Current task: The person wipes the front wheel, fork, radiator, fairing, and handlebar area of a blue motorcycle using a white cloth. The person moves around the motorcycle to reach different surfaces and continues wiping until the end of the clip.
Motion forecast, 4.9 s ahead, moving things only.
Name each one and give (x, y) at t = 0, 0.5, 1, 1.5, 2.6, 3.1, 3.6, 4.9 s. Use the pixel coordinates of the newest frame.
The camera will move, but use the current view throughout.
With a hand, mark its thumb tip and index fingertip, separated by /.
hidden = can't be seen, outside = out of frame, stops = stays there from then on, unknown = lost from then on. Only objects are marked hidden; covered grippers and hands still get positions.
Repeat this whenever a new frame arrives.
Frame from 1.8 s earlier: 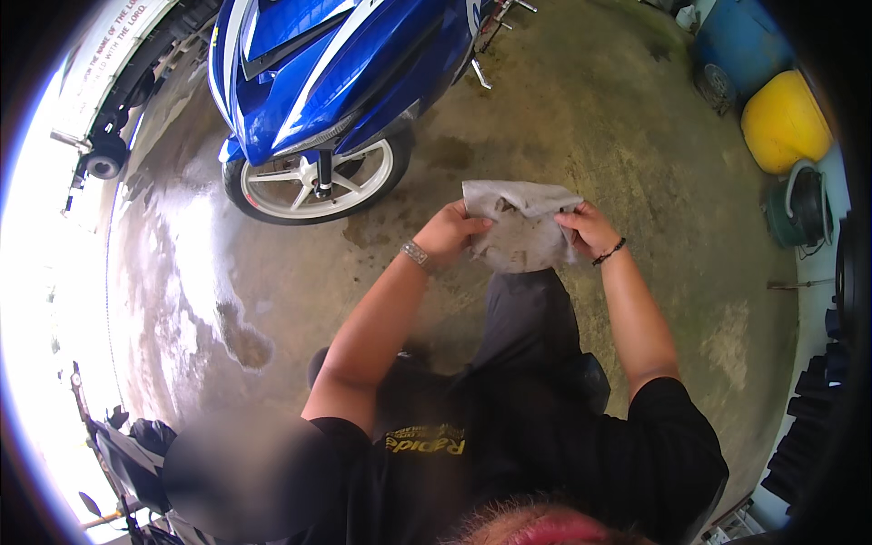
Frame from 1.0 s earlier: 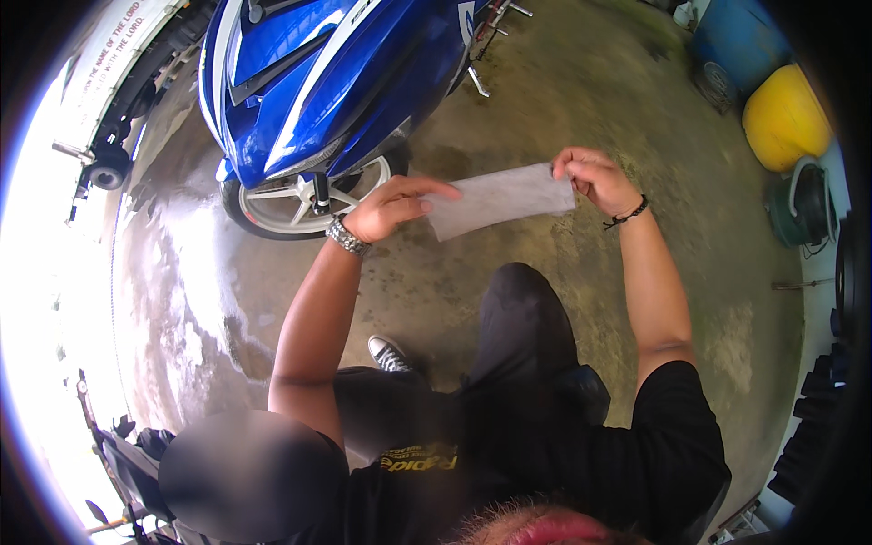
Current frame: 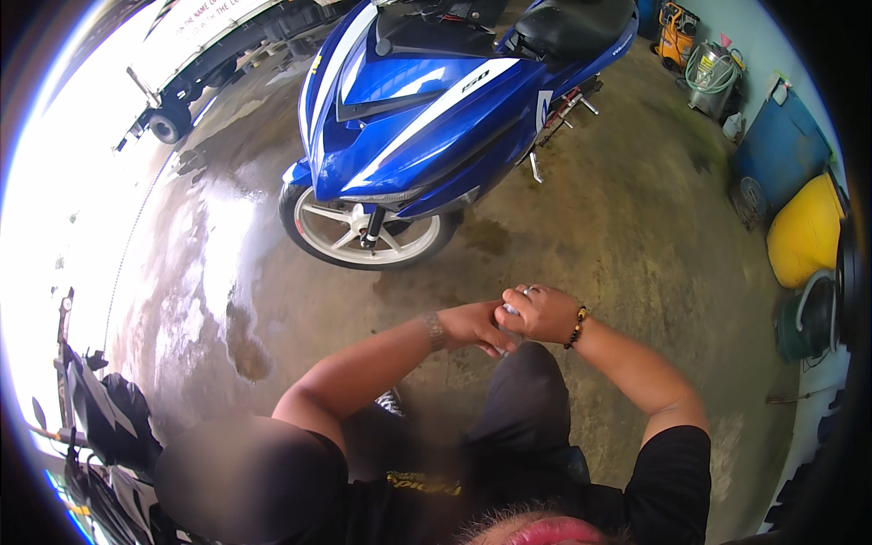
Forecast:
white cloth: (511, 309) (494, 337) (483, 353) hidden (468, 341) (471, 260) (470, 271) hidden
left hand: (508, 343)/(523, 322) (484, 324)/(480, 324) (482, 366)/(478, 371) (487, 356)/(481, 356) (459, 354)/(461, 333) (443, 271)/(448, 252) (433, 266)/(437, 257) (379, 310)/(380, 314)
right hand: (517, 311)/(515, 307) (494, 322)/(498, 321) (486, 365)/(484, 337) (486, 338)/(488, 337) (460, 347)/(459, 337) (519, 246)/(479, 248) (504, 260)/(470, 248) outside

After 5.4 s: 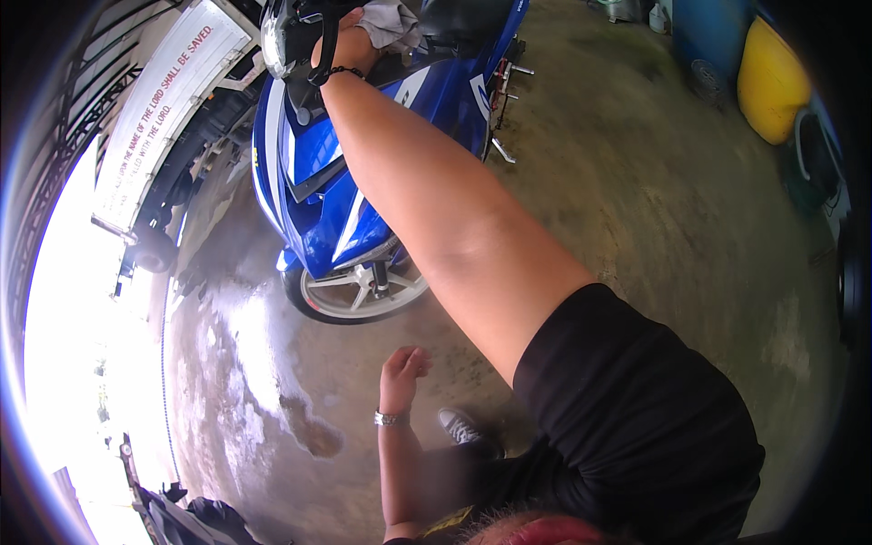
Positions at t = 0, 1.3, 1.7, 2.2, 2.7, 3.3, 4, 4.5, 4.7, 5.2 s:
white cloth: (388, 26) (310, 45) (228, 141) (430, 52) (362, 49) (276, 67) (458, 9) outside (298, 17) outside
left hand: (417, 350)/(423, 350) (464, 358)/(460, 341) (473, 360)/(467, 345) (472, 363)/(465, 353) (479, 356)/(472, 348) (480, 366)/(474, 360) (477, 361)/(467, 348) (475, 352)/(471, 341) (480, 348)/(475, 338) (469, 354)/(463, 341)
right hand: (358, 10)/(343, 35) (274, 35)/(303, 31) (245, 100)/(239, 101) (439, 29)/(422, 14) (372, 42)/(356, 39) (320, 55)/(281, 57) (482, 4)/outside outside outside outside

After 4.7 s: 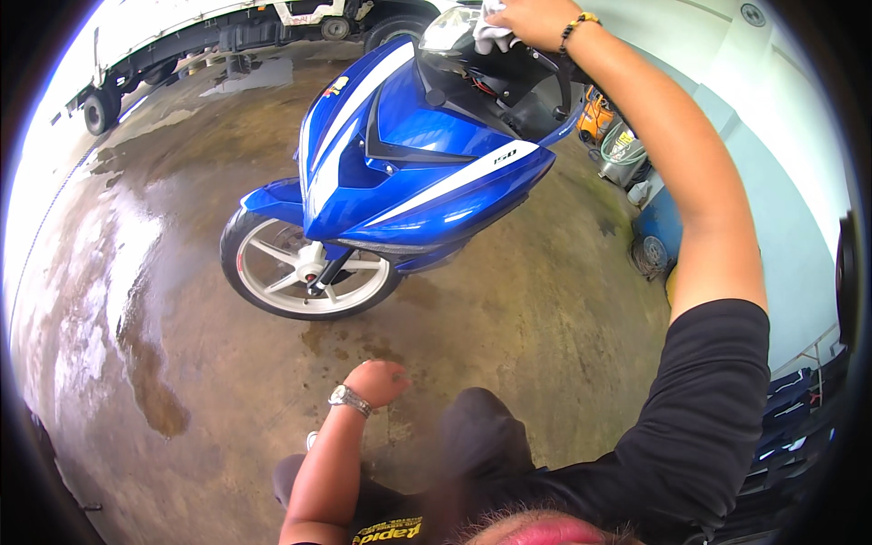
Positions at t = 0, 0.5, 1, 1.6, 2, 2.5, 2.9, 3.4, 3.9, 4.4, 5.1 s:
white cloth: (492, 30) (565, 26) (560, 111) (474, 91) (411, 144) (497, 156) (390, 244) (450, 234) (544, 149) (338, 208) (397, 57)
left hand: (409, 383)/(401, 373) (400, 385)/(391, 371) (403, 387)/(396, 373) (399, 394)/(391, 381) (403, 395)/(396, 385) (408, 394)/(400, 384) (425, 399)/(419, 390) (414, 400)/(408, 393) (423, 396)/(415, 393) stops
right hand: (517, 27)/(512, 23) (596, 29)/(580, 22) (589, 77)/(579, 72) (485, 113)/(490, 105) (456, 151)/(423, 130) (481, 169)/(486, 146) (392, 268)/(370, 247) (442, 249)/(448, 218) (547, 136)/(540, 139) (323, 249)/(309, 234) (400, 41)/(410, 41)

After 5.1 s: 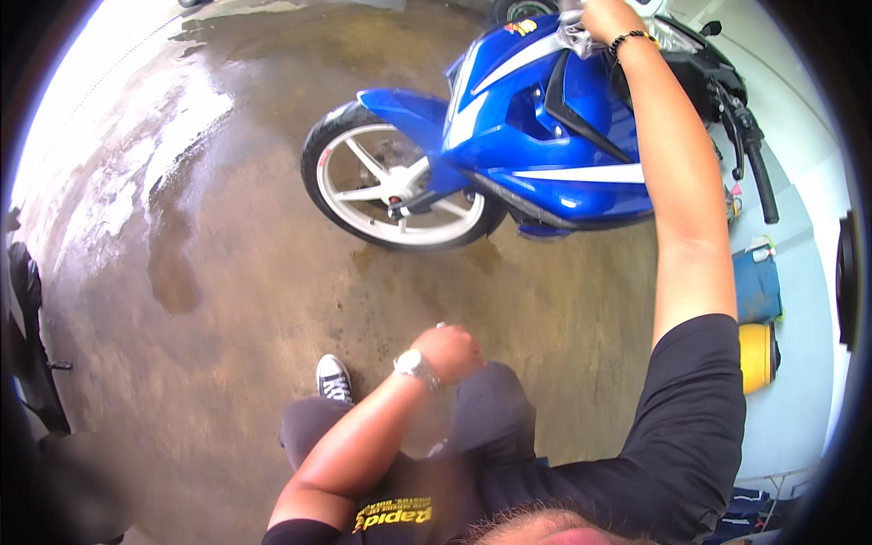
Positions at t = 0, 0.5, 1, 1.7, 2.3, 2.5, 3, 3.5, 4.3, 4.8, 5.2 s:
white cloth: (578, 30) (491, 62) (496, 301) (614, 152) (532, 237) (490, 260) (531, 245) (568, 231) (600, 254) (515, 245) (636, 209)
left hand: (478, 363)/(465, 362) (474, 357)/(465, 351) (452, 378)/(448, 366) (428, 391)/(423, 377) (431, 396)/(425, 388) (429, 405)/(426, 399) (436, 400)/(435, 392) (434, 417)/(424, 411) (450, 435)/(441, 426) (436, 437)/(426, 435) (435, 423)/(428, 424)
right hand: (588, 18)/(595, 23) (443, 80)/(445, 82) (513, 290)/(508, 284) (609, 151)/(601, 154) (502, 223)/(526, 209) (499, 257)/(499, 243) (623, 170)/(615, 162) (537, 225)/(564, 213) (591, 253)/(594, 237) (500, 255)/(516, 232) (627, 197)/(625, 190)

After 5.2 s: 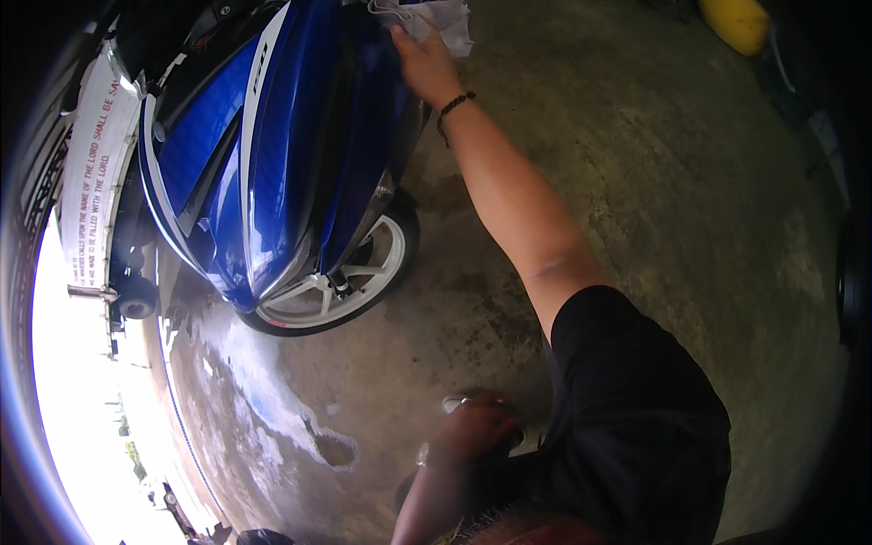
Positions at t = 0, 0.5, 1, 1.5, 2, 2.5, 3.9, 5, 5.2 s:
white cloth: (429, 20) (413, 133) (447, 153) (424, 288) (266, 479) (339, 542) (233, 507) (168, 341) (150, 141)
left hand: (512, 423)/(514, 420) (514, 429)/(513, 426) (524, 426)/(524, 419) (454, 384)/(460, 378) (242, 483)/(279, 439) (311, 506)/(342, 515) (240, 519)/(242, 497) (150, 313)/(166, 298) (115, 148)/(134, 144)
right hand: (397, 36)/(399, 28) (394, 170)/(403, 124) (460, 144)/(441, 143) (445, 275)/(445, 266) (87, 413)/(80, 337) outside (647, 515)/(646, 503) (729, 480)/(724, 485) (830, 348)/(825, 348)

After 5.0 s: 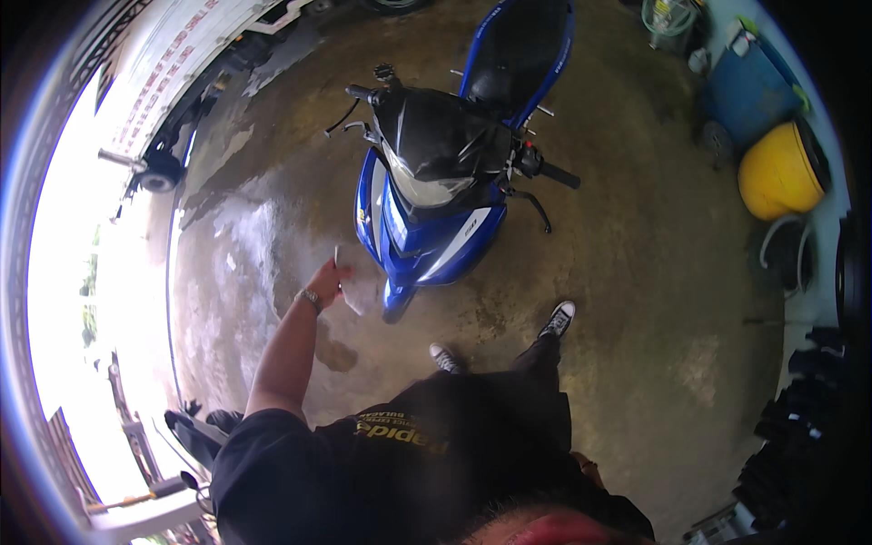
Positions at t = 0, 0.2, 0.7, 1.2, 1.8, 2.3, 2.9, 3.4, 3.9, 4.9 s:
white cloth: (354, 283) (376, 188) (370, 159) (375, 180) (430, 175) (435, 124) (476, 335) (492, 358) (502, 345) (608, 162)
black motorcycle handlebar with headlight: (439, 143) (439, 143) (439, 143) (444, 140) (450, 138) (463, 141) (467, 142) (468, 144) (458, 133) (452, 139)
left hand: (350, 269)/(351, 260) (348, 176)/(355, 173) (375, 160)/(384, 161) (367, 170)/(370, 161) (435, 187)/(427, 173) (464, 131)/(448, 109) (511, 326)/(507, 326) (507, 336)/(500, 339) (524, 334)/(515, 335) (553, 142)/(590, 143)
right hand: (567, 443)/(564, 445) (655, 417)/(653, 416) (616, 246)/(615, 227) (553, 181)/(550, 160) (554, 180)/(559, 171) (552, 180)/(559, 172) (565, 174)/(564, 167) (566, 170)/(562, 165) (570, 170)/(568, 168) (636, 125)/(596, 137)

